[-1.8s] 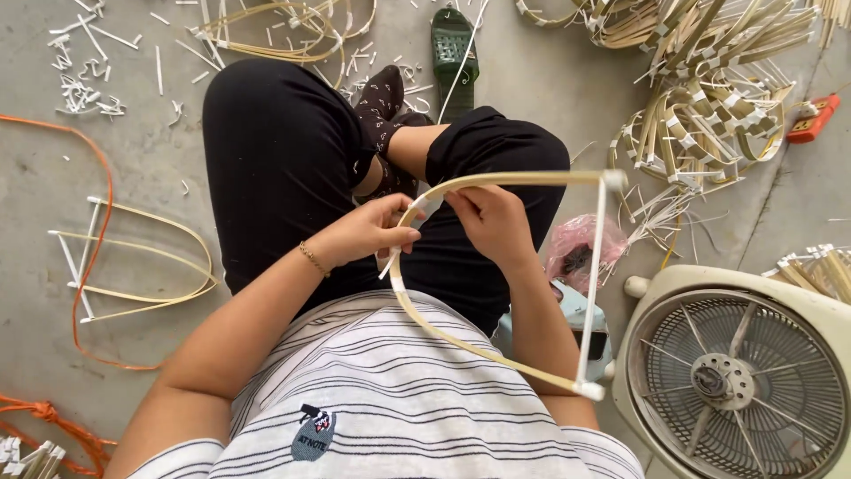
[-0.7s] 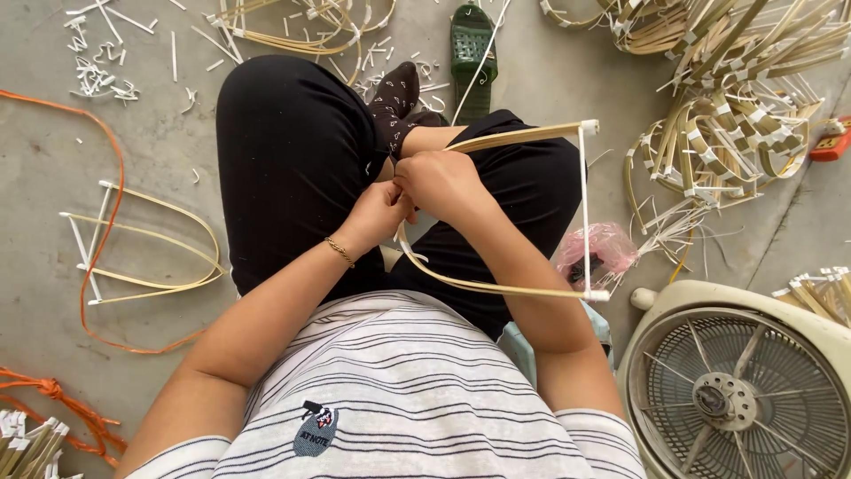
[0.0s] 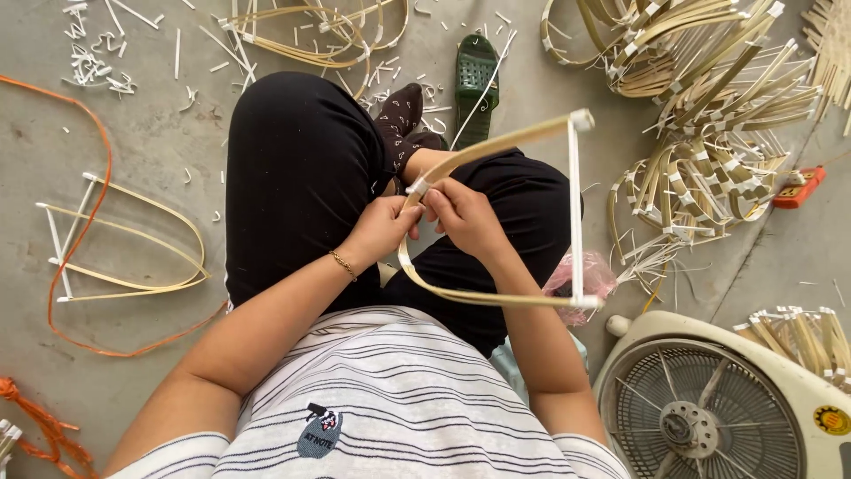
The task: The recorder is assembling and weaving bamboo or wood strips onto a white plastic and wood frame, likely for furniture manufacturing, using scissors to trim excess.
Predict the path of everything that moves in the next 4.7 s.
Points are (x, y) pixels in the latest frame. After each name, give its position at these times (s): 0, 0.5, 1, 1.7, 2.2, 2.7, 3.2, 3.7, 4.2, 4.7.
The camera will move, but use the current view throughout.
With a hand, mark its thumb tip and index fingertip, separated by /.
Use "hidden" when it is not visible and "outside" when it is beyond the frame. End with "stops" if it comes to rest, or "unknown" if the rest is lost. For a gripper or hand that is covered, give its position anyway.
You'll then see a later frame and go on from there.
U-shaped bamboo frame with white crossbar: (410, 213) (408, 226) (407, 225) (399, 229) (412, 209) (411, 205) (412, 206) (405, 199) (411, 196) (398, 186)
left hand: (421, 209)/(420, 225) (414, 207)/(416, 220) (418, 215)/(426, 212) (410, 199)/(420, 217) (403, 202)/(417, 213) (414, 170)/(424, 180) (418, 177)/(417, 182) (412, 156)/(407, 153) (409, 164)/(411, 162) (393, 147)/(391, 153)
right hand: (431, 195)/(425, 199) (414, 194)/(416, 193) (425, 204)/(420, 208) (424, 189)/(418, 169) (432, 202)/(444, 222) (424, 231)/(436, 229) (412, 225)/(428, 233) (429, 206)/(437, 220) (409, 227)/(422, 239) (448, 204)/(439, 221)

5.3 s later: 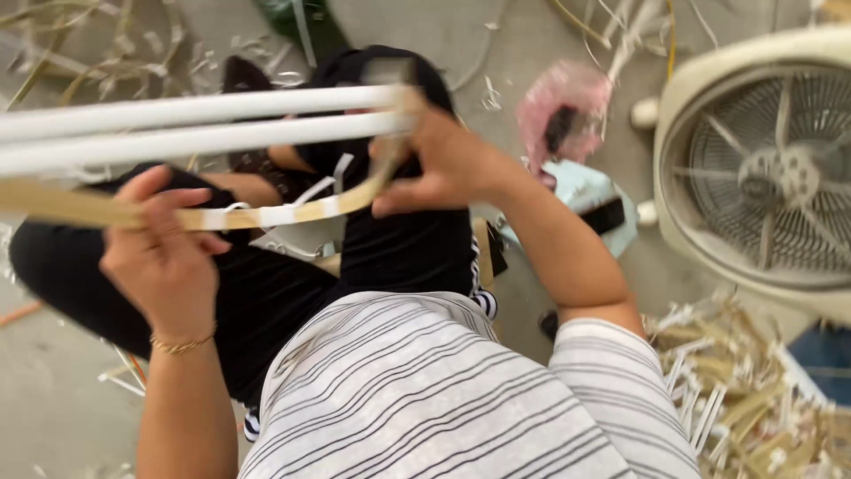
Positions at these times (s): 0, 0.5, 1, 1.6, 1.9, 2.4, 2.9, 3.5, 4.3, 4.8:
U-shaped bamboo frame with white crossbar: (273, 216) (153, 286) (170, 278) (283, 238) (283, 241) (292, 235) (295, 239) (311, 259) (299, 253) (341, 211)
green-handled scissors: hidden (438, 146) (423, 148) (445, 211) (354, 272) (340, 288) (330, 277) (285, 272) (372, 295) (514, 122)
left hand: (157, 192)/(166, 177) (133, 216)/(157, 208) (167, 226)/(170, 213) (70, 248)/(97, 223) (36, 298)/(69, 265) (20, 307)/(52, 272) (27, 313)/(64, 277) (57, 296)/(100, 268) (66, 316)/(109, 274) (161, 217)/(159, 189)
right hand: (380, 201)/(362, 130) (435, 175)/(450, 151) (425, 166)/(439, 137) (428, 226)/(414, 197) (355, 310)/(345, 259) (337, 313)/(326, 271) (327, 297)/(328, 267) (280, 289)/(280, 253) (371, 327)/(368, 284) (503, 126)/(510, 117)

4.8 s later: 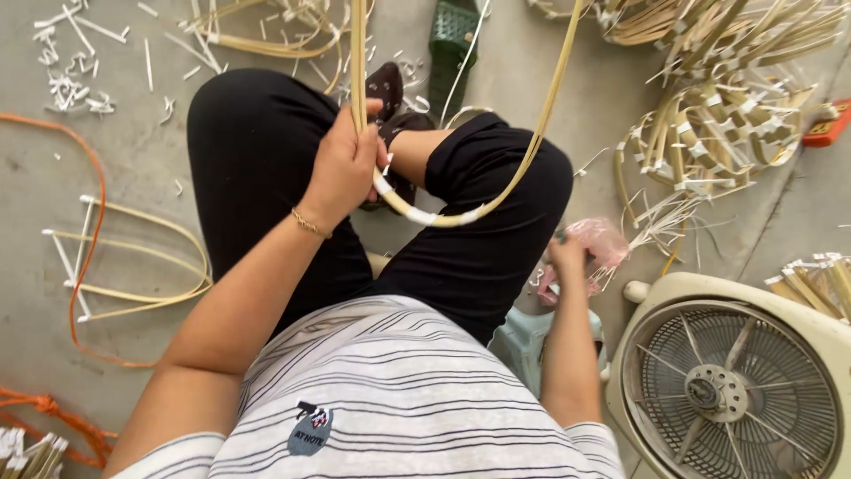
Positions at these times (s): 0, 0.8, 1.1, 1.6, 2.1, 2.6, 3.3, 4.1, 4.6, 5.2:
U-shaped bamboo frame with white crossbar: (420, 216) (387, 233) (389, 144) outside outside outside hidden hidden hidden hidden
U-shaped bamboo frame with white crossbar: hidden hidden hidden hidden (628, 185) (576, 221) (441, 287) (408, 236) (409, 218) (411, 216)
green-handled scissors: (561, 239) (547, 232) (540, 229) (540, 229) (540, 229) hidden hidden hidden hidden hidden
left hand: (373, 125)/(382, 108) (391, 165)/(391, 127) (330, 65)/(285, 41) (373, 118)/(357, 98) (394, 122)/(382, 100) (409, 113)/(409, 109) (401, 166)/(412, 134) (420, 199)/(426, 177) (417, 214)/(417, 197) (413, 215)/(406, 210)
right hand: (552, 237)/(559, 235) (549, 210)/(552, 172) (599, 203)/(604, 185) (643, 175)/(684, 154) (602, 209)/(599, 195) (577, 237)/(571, 210) (508, 270)/(507, 237) (510, 227)/(484, 197) (421, 205)/(425, 199) (417, 202)/(418, 205)

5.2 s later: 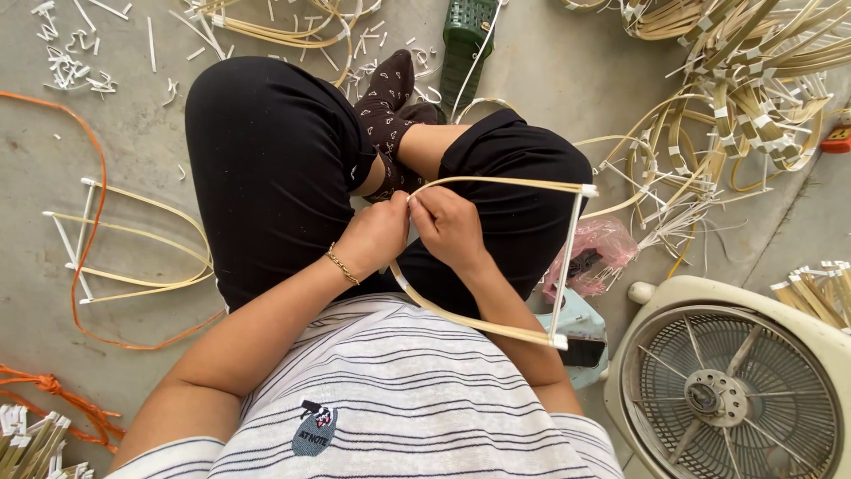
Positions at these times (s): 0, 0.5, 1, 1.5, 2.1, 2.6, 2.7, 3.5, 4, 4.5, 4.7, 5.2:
U-shaped bamboo frame with white crossbar: (406, 213) (413, 175) (413, 181) (414, 162) (423, 150) (430, 99) (438, 74) (468, 116) (452, 191) (462, 175) stops
green-handled scissors: hidden hidden hidden hidden hidden hidden hidden (512, 223) (495, 241) (478, 247) (475, 245) (485, 238)
left hand: (409, 211)/(402, 205) (411, 194)/(413, 163) (408, 198)/(417, 182) (410, 177)/(425, 166) (416, 181)/(423, 178) (412, 154)/(421, 140) (408, 136)/(417, 119) (445, 174)/(450, 159) (446, 203)/(457, 178) (435, 224)/(455, 200) (436, 227)/(455, 208) (434, 219)/(453, 208)
right hand: (412, 200)/(414, 203) (455, 150)/(445, 162) (425, 182)/(426, 184) (416, 196)/(420, 201) (428, 161)/(421, 174) (466, 194)/(469, 179) (541, 215)/(542, 204) (506, 226)/(523, 221) (486, 266)/(509, 212) (473, 259)/(481, 225) (468, 259)/(475, 221) (476, 251)/(481, 228)

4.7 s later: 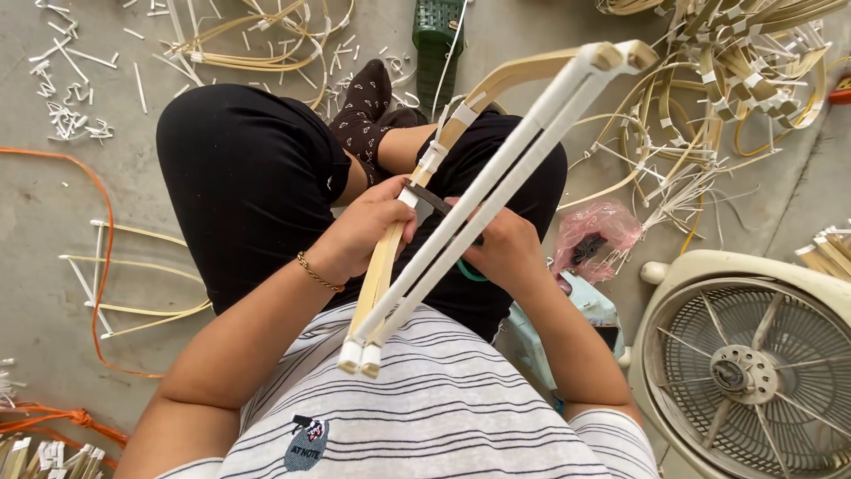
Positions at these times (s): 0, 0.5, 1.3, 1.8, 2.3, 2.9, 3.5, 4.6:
U-shaped bamboo frame with white crossbar: (431, 157) (429, 154) (423, 170) (407, 162) (403, 194) (414, 252) (416, 262) outside
U-shaped bamboo frame with white crossbar: (629, 144) (629, 144) (629, 144) (629, 144) (629, 144) (629, 144) (629, 144) (623, 166)
green-handled scissors: (459, 226) (468, 219) (469, 183) (473, 186) (469, 192) (547, 147) (537, 204) (527, 233)
left hand: (412, 210)/(430, 190) (410, 204)/(428, 190) (408, 210)/(421, 200) (395, 201)/(413, 182) (395, 214)/(420, 194) (401, 257)/(439, 249) (358, 173)/(363, 153) (343, 94)/(323, 79)
right hand: (451, 239)/(451, 200) (459, 230)/(460, 207) (468, 181)/(475, 175) (453, 204)/(476, 171) (453, 204)/(470, 172) (508, 170)/(533, 126) (501, 208)/(521, 186) (545, 204)/(553, 200)

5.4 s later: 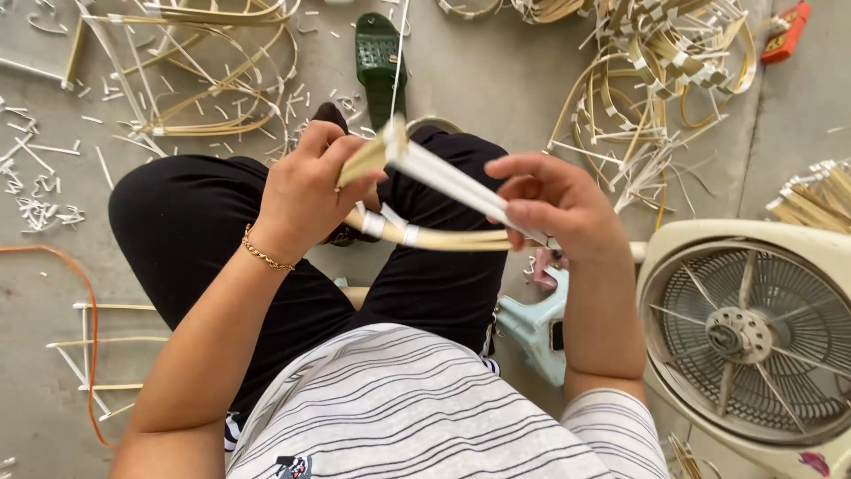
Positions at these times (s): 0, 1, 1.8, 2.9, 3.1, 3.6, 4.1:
U-shaped bamboo frame with white crossbar: (392, 232) (408, 239) (429, 151) (390, 193) (387, 195) (386, 206) (411, 222)
left hand: (364, 164)/(356, 133) (339, 192)/(340, 195) (332, 193)/(334, 198) (351, 193)/(352, 186) (345, 174)/(338, 179) (364, 193)/(366, 174) (382, 213)/(382, 187)
right hand: (521, 206)/(503, 167) (459, 239)/(449, 203) (479, 224)/(479, 224) (365, 192)/(361, 185) (365, 196)/(361, 187) (376, 206)/(383, 203) (390, 241)/(382, 229)

